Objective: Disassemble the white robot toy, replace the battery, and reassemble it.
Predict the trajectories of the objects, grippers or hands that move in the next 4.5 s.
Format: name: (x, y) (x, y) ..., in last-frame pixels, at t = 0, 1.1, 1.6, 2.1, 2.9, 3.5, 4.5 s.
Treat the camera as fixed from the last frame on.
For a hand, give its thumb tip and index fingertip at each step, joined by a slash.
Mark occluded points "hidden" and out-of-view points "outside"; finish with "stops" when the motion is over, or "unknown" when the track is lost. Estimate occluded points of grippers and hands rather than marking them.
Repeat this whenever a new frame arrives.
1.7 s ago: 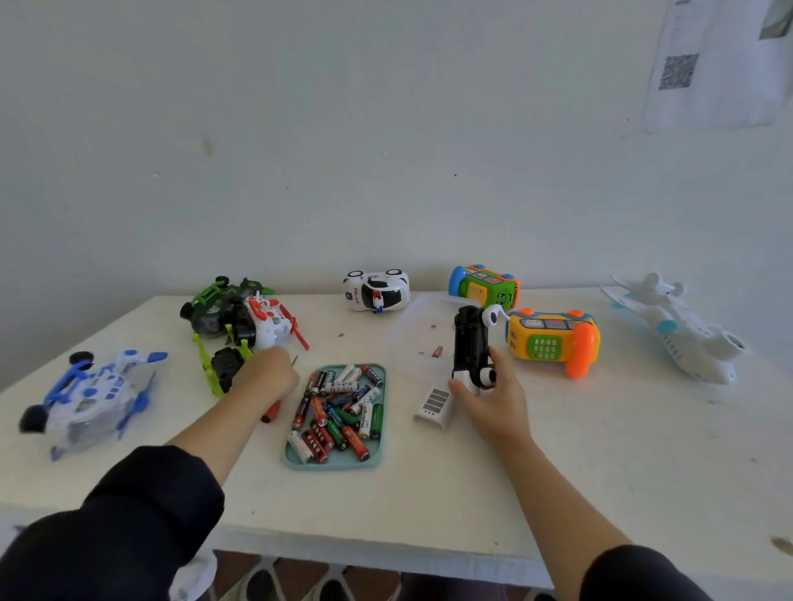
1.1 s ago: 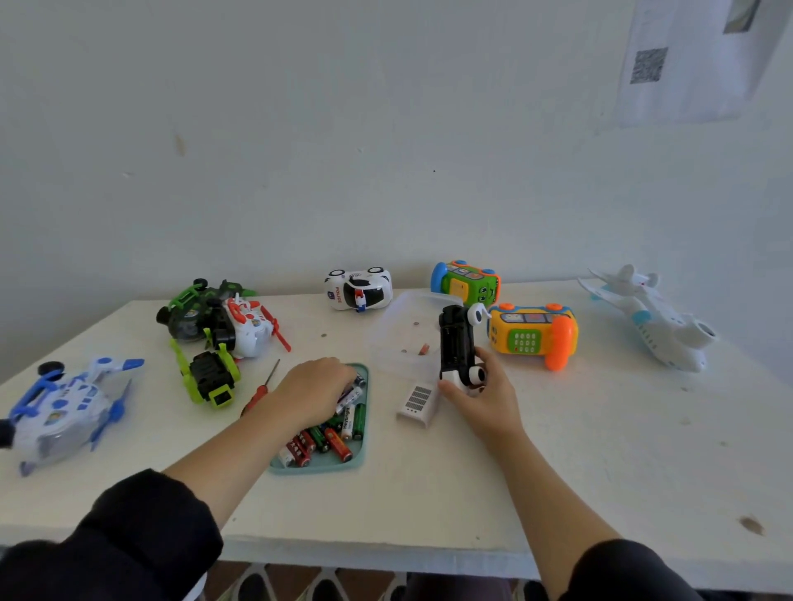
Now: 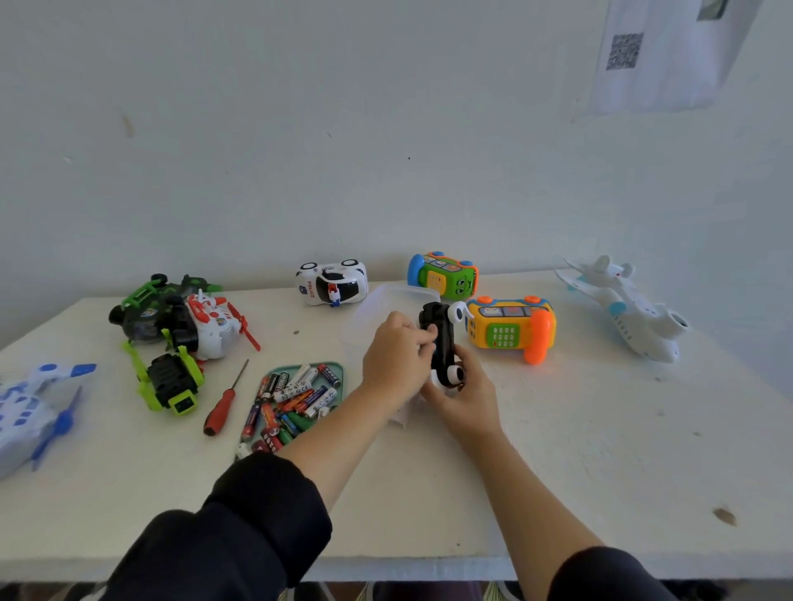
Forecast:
white robot dog toy: (441, 343) (435, 345) (437, 345) (445, 340) (471, 338) (453, 346) (447, 344)
white battery cover: (400, 415) (400, 415) (400, 415) (396, 410) (390, 404) (430, 341) (436, 350)
blue and black battery: (432, 337) (435, 345) (434, 346) (444, 337) (472, 336) hidden hidden
blue and black battery: hidden hidden (407, 344) (435, 346) (463, 335) hidden hidden
left hand: (429, 336)/(433, 326) (271, 414)/(282, 414) (410, 346)/(413, 346) (436, 351)/(443, 341) (422, 372)/(403, 367) (444, 347)/(421, 309) (442, 322)/(447, 333)
right hand: (417, 378)/(437, 346) (416, 379)/(443, 342) (419, 378)/(438, 345) (439, 373)/(440, 346) (444, 367)/(469, 335) (416, 385)/(452, 347) (424, 378)/(443, 342)

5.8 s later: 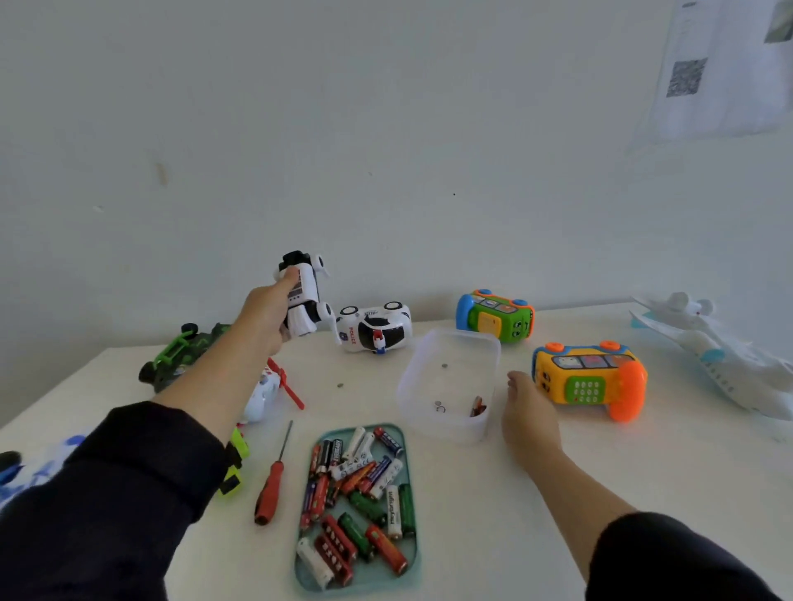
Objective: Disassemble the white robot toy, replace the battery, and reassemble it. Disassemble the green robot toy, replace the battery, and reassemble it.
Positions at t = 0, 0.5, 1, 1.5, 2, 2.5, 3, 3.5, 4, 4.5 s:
white robot dog toy: (304, 294) (314, 332) stops
white battery cover: (302, 288) (312, 327) stops
green robot dog toy: (233, 461) (233, 461) (233, 461) (233, 461) (192, 451) (226, 399) (533, 430) (550, 445) (591, 442) (566, 458)
green battery cover: hidden hidden hidden hidden hidden hidden (539, 412) (561, 427) (605, 427) (569, 441)
teal tray of batteries: (357, 506) (357, 506) (357, 506) (357, 506) (357, 506) (357, 506) (357, 506) (333, 498) (300, 482) (297, 485)
clear plastic container: (450, 383) (450, 383) (450, 383) (450, 383) (450, 383) (450, 383) (450, 383) (450, 383) (450, 383) (427, 380)
left hand: (298, 266)/(305, 286) (318, 310)/(312, 327) (315, 311)/(314, 329) (278, 306)/(272, 319) (261, 455)/(223, 434) (272, 372)/(247, 376) (495, 425)/(524, 423) (453, 470)/(453, 500) (422, 436)/(420, 403) (411, 408)/(404, 393)
right hand: (516, 394)/(510, 373) (491, 389)/(494, 372) (490, 389)/(494, 374) (488, 393)/(491, 374) (499, 427)/(500, 400) (493, 438)/(499, 414) (552, 431)/(542, 399) (588, 444)/(558, 407) (596, 426)/(552, 406) (586, 436)/(549, 394)

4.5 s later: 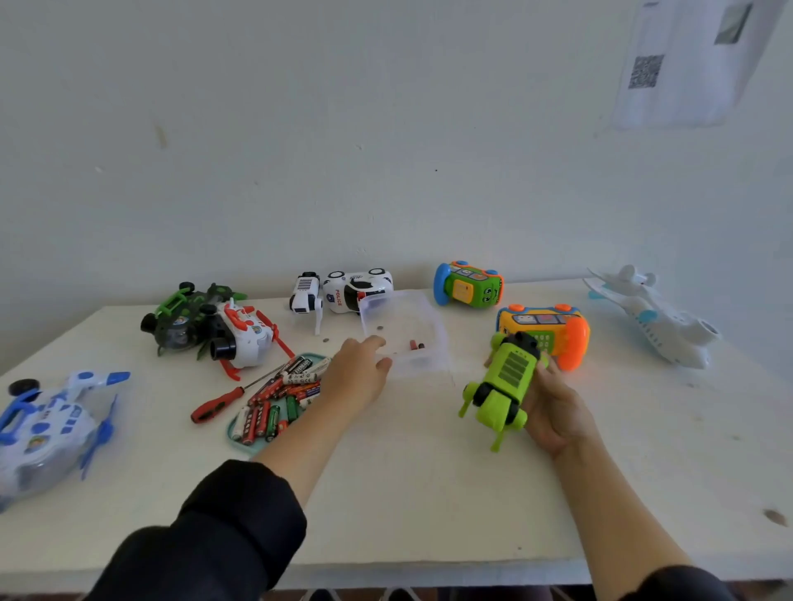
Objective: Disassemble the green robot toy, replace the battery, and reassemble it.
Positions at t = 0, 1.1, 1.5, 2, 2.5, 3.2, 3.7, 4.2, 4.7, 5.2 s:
green robot dog toy: (507, 379) (470, 377) (468, 373) (485, 361) (438, 360) (445, 357) (442, 357) stops
green battery cover: (512, 368) (460, 372) (458, 370) (416, 409) (404, 419) stops
red-handled screwdriver: (226, 400) (226, 400) (226, 400) (226, 400) (232, 396) (315, 310) (381, 317) (392, 301) (399, 294) (398, 288)
copper and black battery: hidden hidden hidden (479, 361) (432, 360) (445, 356) (440, 360) stops
copper and black battery: hidden hidden hidden (473, 361) (425, 361) (436, 355) (432, 359) stops
left hand: (387, 354)/(382, 343) (484, 364)/(462, 364) (481, 363)/(459, 361) (437, 400)/(398, 395) (216, 396)/(197, 400) (287, 294)/(302, 299) (355, 287)/(364, 296) (367, 267)/(373, 276) (380, 257)/(379, 264) (400, 266)/(392, 274)
right hand: (525, 365)/(504, 341) (454, 422)/(464, 396) (456, 419)/(462, 404) (462, 403)/(473, 376) (417, 401)/(427, 376) (427, 401)/(430, 371) (425, 407)/(429, 375) stops

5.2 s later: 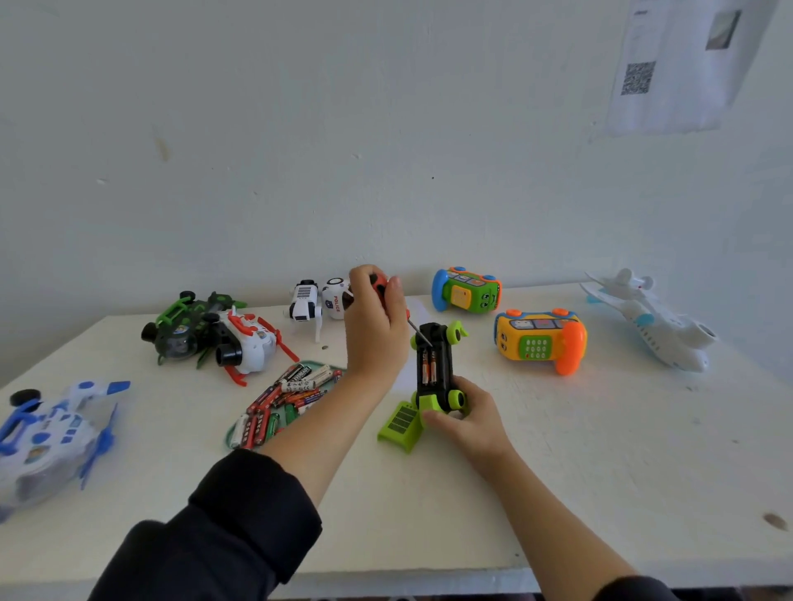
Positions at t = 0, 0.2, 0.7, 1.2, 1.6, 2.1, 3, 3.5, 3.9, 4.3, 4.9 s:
green robot dog toy: (436, 368) (425, 373) (437, 365) (444, 362) (447, 356) (467, 353) (471, 356) (463, 357) (474, 356) (503, 353) (500, 353)
red-handled screwdriver: (390, 295) (392, 277) (380, 306) (369, 330) (370, 329) (382, 331) (402, 397) (402, 363) (408, 358) (435, 361) (424, 336)
copper and black battery: (434, 371) (420, 376) (425, 361) (416, 359) (408, 357) stops
copper and black battery: (426, 371) (415, 378) (427, 371) (434, 363) (437, 358) (456, 351) (459, 354) (433, 369) (431, 393) (441, 393) (436, 347)
left hand: (394, 273)/(386, 281) (393, 241)/(385, 250) (410, 283)/(401, 282) (384, 317)/(380, 316) (375, 321)/(377, 310) (380, 305)/(366, 303) (405, 408)/(393, 407) (405, 373)/(408, 380) (414, 371)/(416, 376) (428, 375)/(432, 364) (426, 346)/(422, 351)
right hand: (424, 416)/(424, 383) (421, 422)/(416, 388) (425, 412)/(425, 382) (428, 405)/(429, 380) (430, 398)/(434, 371) (435, 391)/(450, 365) (441, 386)/(454, 374) (434, 391)/(446, 374) (445, 384)/(455, 369) (469, 371)/(481, 358) (470, 373)/(476, 358)

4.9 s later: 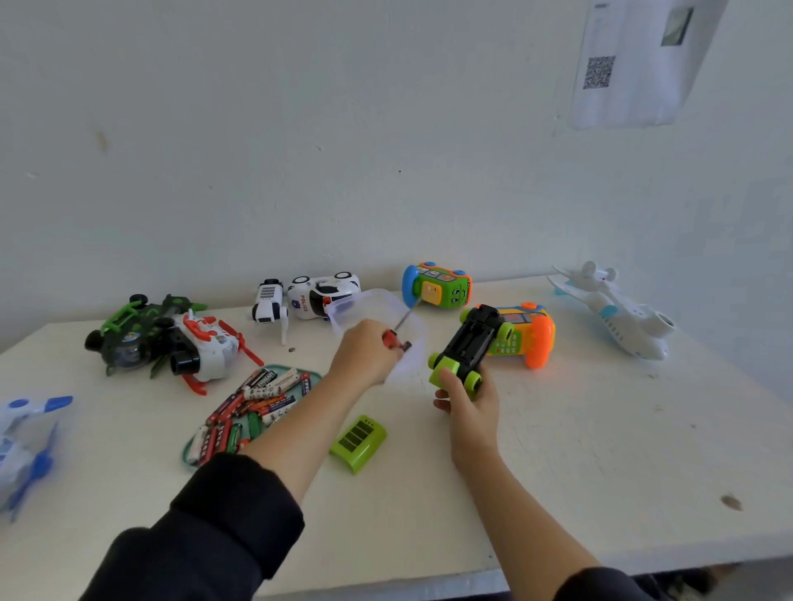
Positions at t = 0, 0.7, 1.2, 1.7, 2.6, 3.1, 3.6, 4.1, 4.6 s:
green robot dog toy: (470, 351) (421, 359) (418, 361) (417, 361) (411, 360) (412, 362) (415, 361) (418, 358) (416, 365)
red-handled screwdriver: (392, 337) (331, 345) (319, 410) (318, 422) (316, 447) stops
orange and black battery: hidden hidden hidden hidden hidden hidden (281, 351) (402, 349) (406, 363)
left hand: (396, 346)/(391, 351) (345, 344)/(348, 344) (365, 414)/(339, 394) (346, 389)/(341, 388) (250, 394)/(252, 384) (234, 408)/(248, 401) (295, 358)/(296, 353) (398, 345)/(399, 337) (404, 356)/(405, 353)
right hand: (441, 373)/(447, 356) (402, 401)/(409, 375) (400, 403)/(406, 376) (398, 404)/(404, 377) (392, 405)/(403, 372) (392, 405)/(403, 374) (397, 404)/(404, 373) (400, 404)/(405, 373) (402, 405)/(405, 387)

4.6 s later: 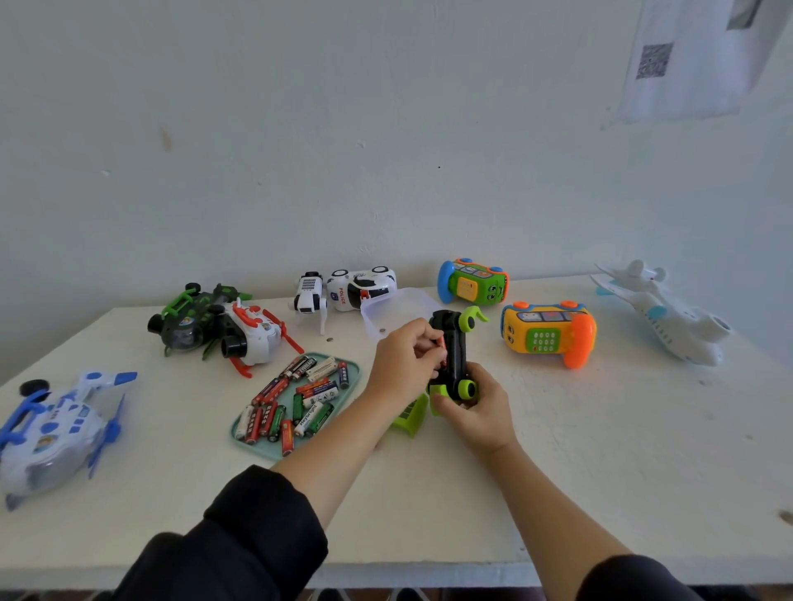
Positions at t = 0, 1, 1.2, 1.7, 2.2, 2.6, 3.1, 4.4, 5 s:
green robot dog toy: (452, 357) (437, 363) (436, 362) (437, 361) (437, 361) (438, 362) (441, 357) (457, 356) (458, 356)
orange and black battery: (442, 354) (429, 359) (428, 359) (430, 358) (429, 358) (430, 359) (434, 354) (456, 349) (460, 348)
orange and black battery: hidden hidden hidden hidden hidden hidden (302, 364) (444, 360) (450, 353)
left hand: (440, 348)/(442, 345) (384, 403)/(373, 392) (346, 383)/(339, 390) (306, 374)/(302, 368) (247, 370)/(262, 368) (278, 372)/(296, 365) (290, 367)/(303, 359) (451, 366)/(449, 364) (460, 361)/(455, 352)
right hand: (437, 395)/(440, 378) (427, 407)/(432, 376) (425, 405)/(430, 374) (426, 405)/(432, 378) (424, 403)/(432, 378) (426, 403)/(431, 377) (426, 397)/(435, 379) (448, 389)/(446, 381) (455, 391)/(449, 381)

